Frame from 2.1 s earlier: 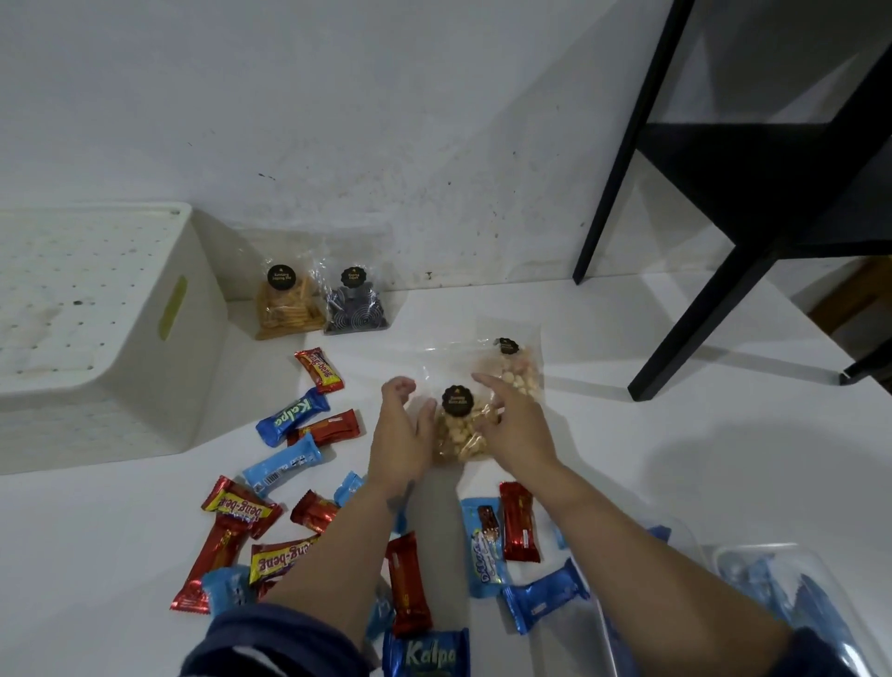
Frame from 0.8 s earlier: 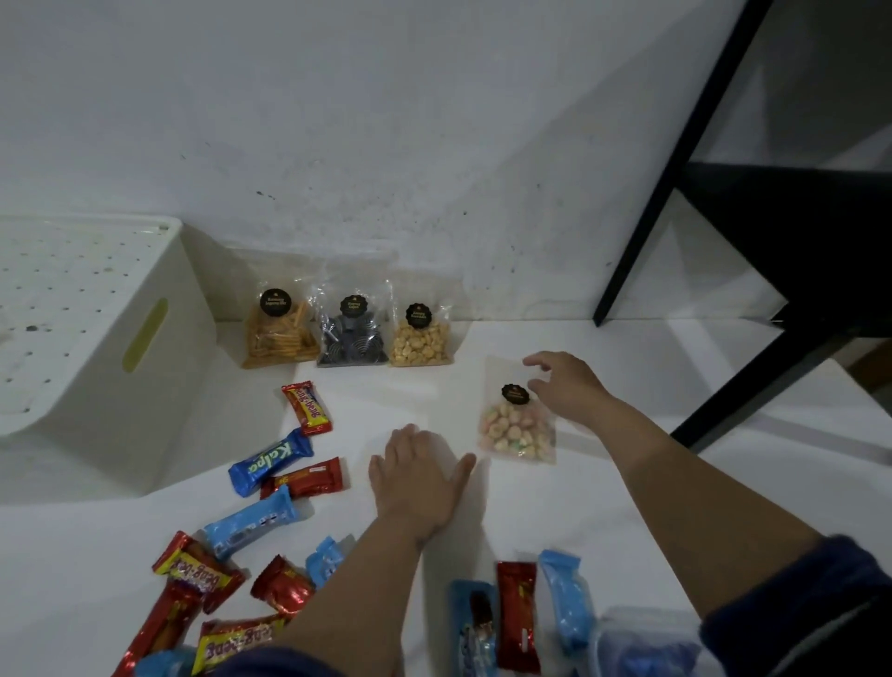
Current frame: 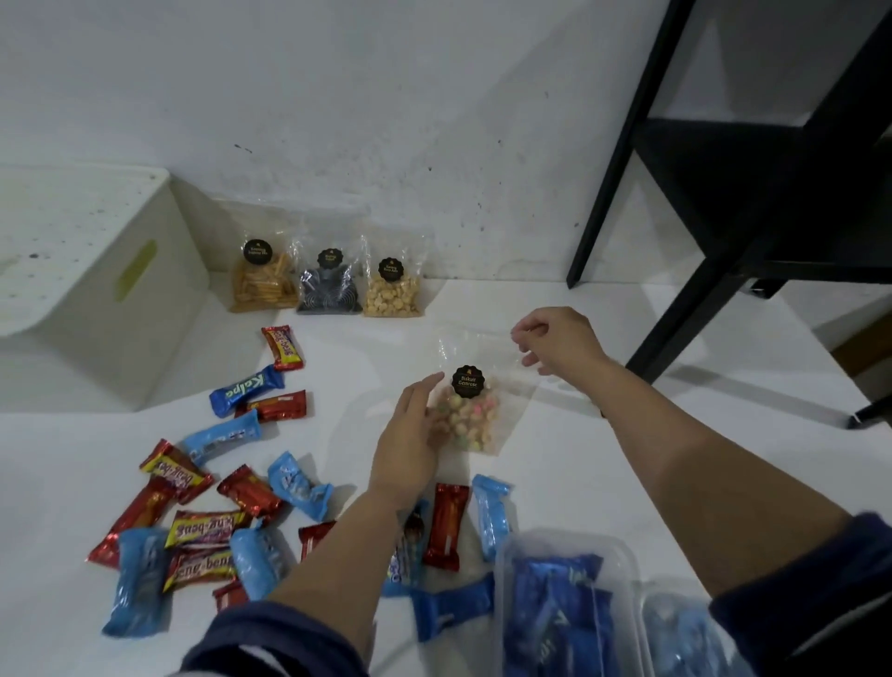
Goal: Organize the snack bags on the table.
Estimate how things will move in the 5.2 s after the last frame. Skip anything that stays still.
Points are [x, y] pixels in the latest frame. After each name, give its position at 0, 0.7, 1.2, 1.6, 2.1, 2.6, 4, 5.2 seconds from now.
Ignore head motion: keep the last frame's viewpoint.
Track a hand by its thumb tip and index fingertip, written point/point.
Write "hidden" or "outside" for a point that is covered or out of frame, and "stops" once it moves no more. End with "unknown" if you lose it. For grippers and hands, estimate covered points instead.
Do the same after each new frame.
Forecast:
clear bag of pastel snacks: [471, 408] [465, 430] [473, 427] [468, 427] [475, 432] [474, 427] [488, 423] [468, 305]
left hand: [436, 434]/[446, 373] [424, 453]/[432, 382] [453, 435]/[431, 367] [440, 344]/[448, 353] [450, 347]/[458, 356] [459, 350]/[465, 354] [488, 340]/[484, 354] [454, 438]/[403, 376]
right hand: [519, 334]/[515, 337] [511, 355]/[502, 360] [499, 353]/[495, 357] [479, 355]/[475, 355] [482, 349]/[473, 359] [498, 350]/[484, 360] [509, 351]/[499, 352] [494, 310]/[486, 265]

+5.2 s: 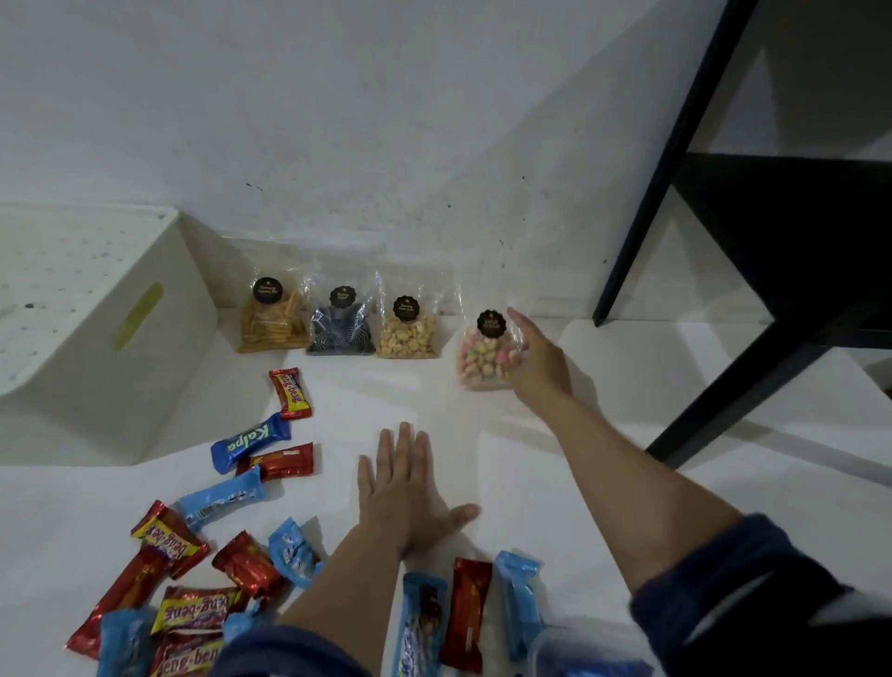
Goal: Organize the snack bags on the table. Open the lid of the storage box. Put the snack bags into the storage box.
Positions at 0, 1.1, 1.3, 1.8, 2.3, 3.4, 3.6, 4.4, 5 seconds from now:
clear bag of pastel snacks: [489, 349] [478, 329] stops
white perforated box lid: [63, 286] [63, 286] [63, 286] [63, 286] [69, 282] [16, 291] outside outside outside
left hand: [475, 501]/[418, 426] [318, 548]/[326, 519] [105, 666]/[143, 608] outside outside outside outside outside outside
right hand: [518, 356]/[509, 306] [414, 571]/[431, 508] outside/[284, 608] outside outside outside outside outside outside

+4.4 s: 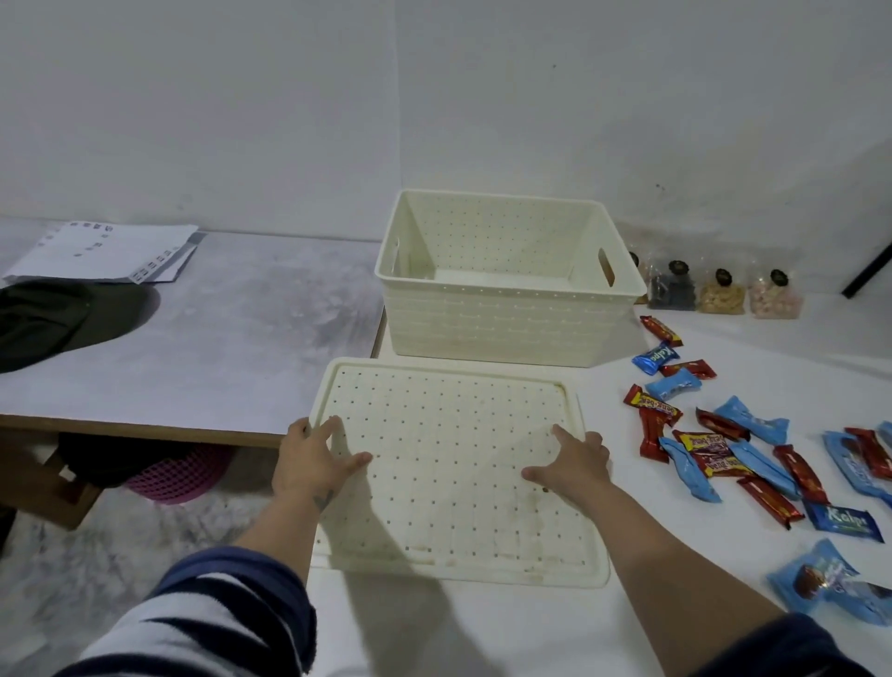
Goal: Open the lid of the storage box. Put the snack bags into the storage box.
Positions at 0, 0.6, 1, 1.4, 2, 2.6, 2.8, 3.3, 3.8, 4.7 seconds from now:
clear bag of orange snacks: [634, 264] [634, 264] [634, 264] [634, 264] [630, 275] [679, 183] [641, 166] [461, 231] [443, 247] [431, 261]
clear bag of dark snacks: [673, 285] [673, 285] [673, 285] [673, 285] [663, 289] [735, 192] [713, 168] [544, 230] [499, 250] [491, 268]
white perforated box lid: [454, 468] [427, 429] stops
left hand: [371, 449]/[334, 414] [456, 421]/[449, 397] [635, 381]/[624, 362] [686, 315]/[671, 299] [629, 286]/[614, 251] [676, 193]/[663, 137] [639, 177]/[622, 116] [447, 244]/[446, 187] [421, 252]/[427, 208] [508, 237]/[510, 231]
right hand: [521, 468]/[557, 423] [579, 467]/[594, 437] [711, 418]/[712, 396] [727, 323]/[723, 307] [683, 287]/[685, 257] [762, 186]/[771, 142] [743, 160]/[751, 108] [571, 228]/[565, 185] [526, 248]/[519, 222] [562, 237]/[557, 218]

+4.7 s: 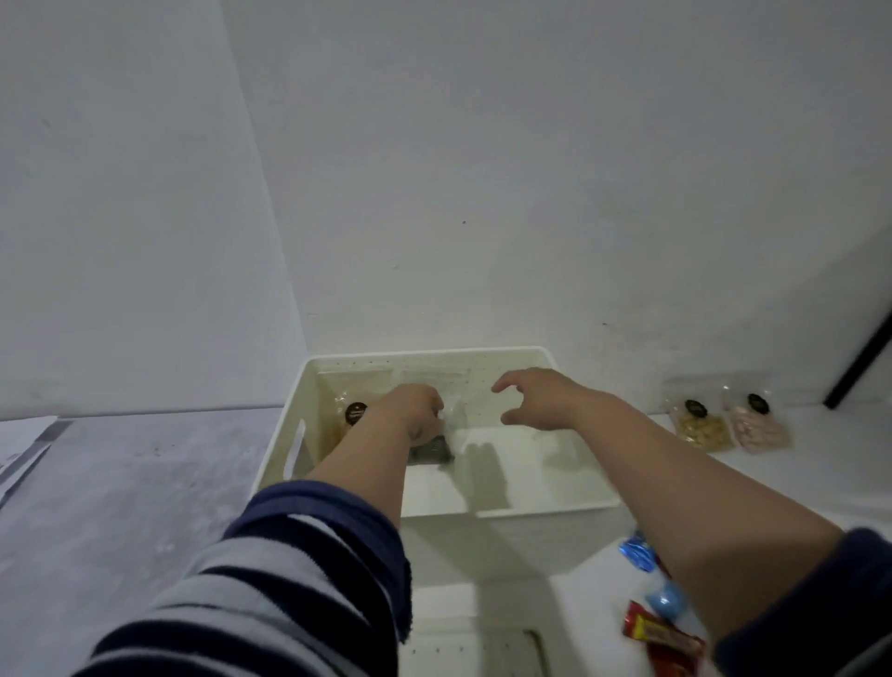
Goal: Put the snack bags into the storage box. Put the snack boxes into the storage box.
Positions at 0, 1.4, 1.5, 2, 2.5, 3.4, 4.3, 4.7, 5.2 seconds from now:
clear bag of pale yellow snacks: [701, 423] [713, 425] [716, 426] [672, 358] [491, 378] [465, 434] [461, 424] stops
clear bag of pastel snacks: [758, 420] [760, 427] [766, 427] [749, 355] [563, 362] [506, 437] [505, 421] stops
left hand: [436, 418]/[439, 404] [699, 432]/[695, 404] [698, 431]/[699, 402] [661, 371]/[654, 328] [474, 391]/[466, 350] [438, 437]/[447, 399] outside/[852, 526] outside outside
right hand: [502, 417]/[494, 387] [787, 420]/[767, 392] [797, 416]/[773, 388] [788, 333]/[761, 303] [590, 334]/[568, 302] [515, 411]/[514, 405] outside outside outside

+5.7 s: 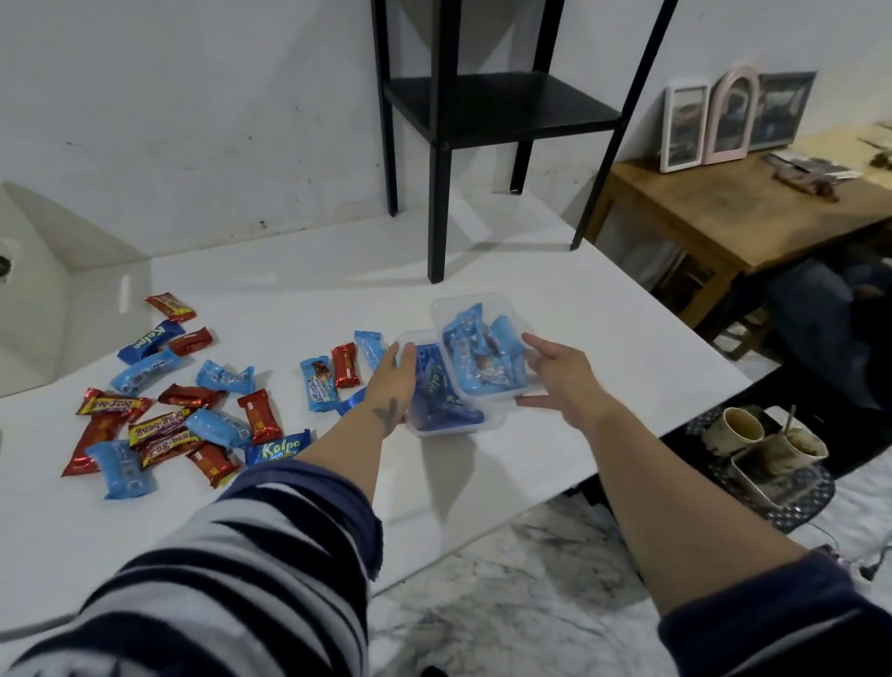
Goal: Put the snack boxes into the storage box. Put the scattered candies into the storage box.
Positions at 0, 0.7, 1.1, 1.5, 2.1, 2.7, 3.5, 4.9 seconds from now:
clear tub of dark blue packets: [439, 395] [447, 414] [338, 347] outside outside hidden hidden hidden
clear tub of light blue packets: [484, 349] [443, 365] [313, 286] outside outside outside outside outside
left hand: [410, 340]/[397, 341] [424, 360]/[390, 334] [289, 276]/[252, 248] outside outside outside outside [282, 468]/[253, 429]
right hand: [531, 361]/[525, 339] [458, 352]/[478, 318] [326, 264]/[358, 222] outside/[14, 133] outside outside outside [311, 399]/[324, 349]

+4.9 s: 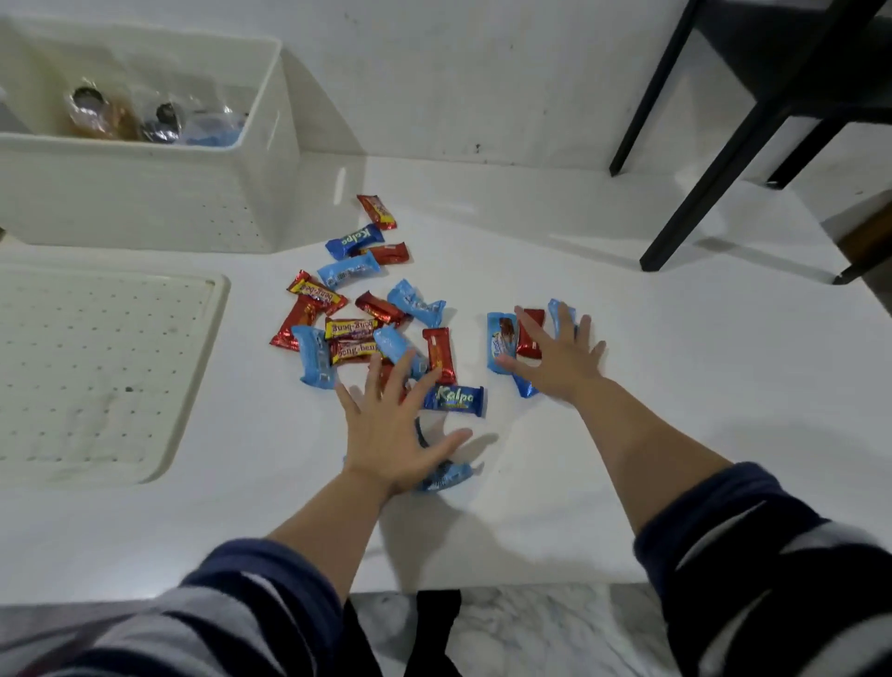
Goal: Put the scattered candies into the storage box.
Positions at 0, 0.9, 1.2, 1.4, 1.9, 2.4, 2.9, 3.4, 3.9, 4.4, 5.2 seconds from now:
handful of light blue and red candies: [376, 384] [314, 344] [320, 315] [323, 308] [328, 324] [274, 259] outside [21, 75] [55, 144] stops
handful of mixed blue and red candies: [527, 342] [422, 319] [401, 306] [395, 298] [408, 322] [392, 246] outside [76, 82] [129, 159] stops
small pile of mostly red candies: [355, 272] [355, 272] [358, 241] [357, 235] [356, 230] [356, 230] [356, 230] [356, 230] [356, 230] [356, 230] [361, 264]
left hand: [466, 425]/[438, 368] [362, 349]/[343, 304] [353, 312]/[342, 293] [348, 303]/[336, 295] [338, 315]/[332, 321] [272, 234]/[272, 252] outside outside [57, 65]/[57, 99] [262, 55]/[272, 66] [360, 279]/[341, 252]
right hand: [496, 358]/[518, 309] [375, 356]/[388, 297] [367, 320]/[383, 291] [371, 306]/[385, 291] [401, 329]/[401, 309] [385, 248]/[387, 223] outside [27, 42]/[51, 58] [78, 79]/[96, 72] [283, 63]/[296, 62] [353, 246]/[366, 228]

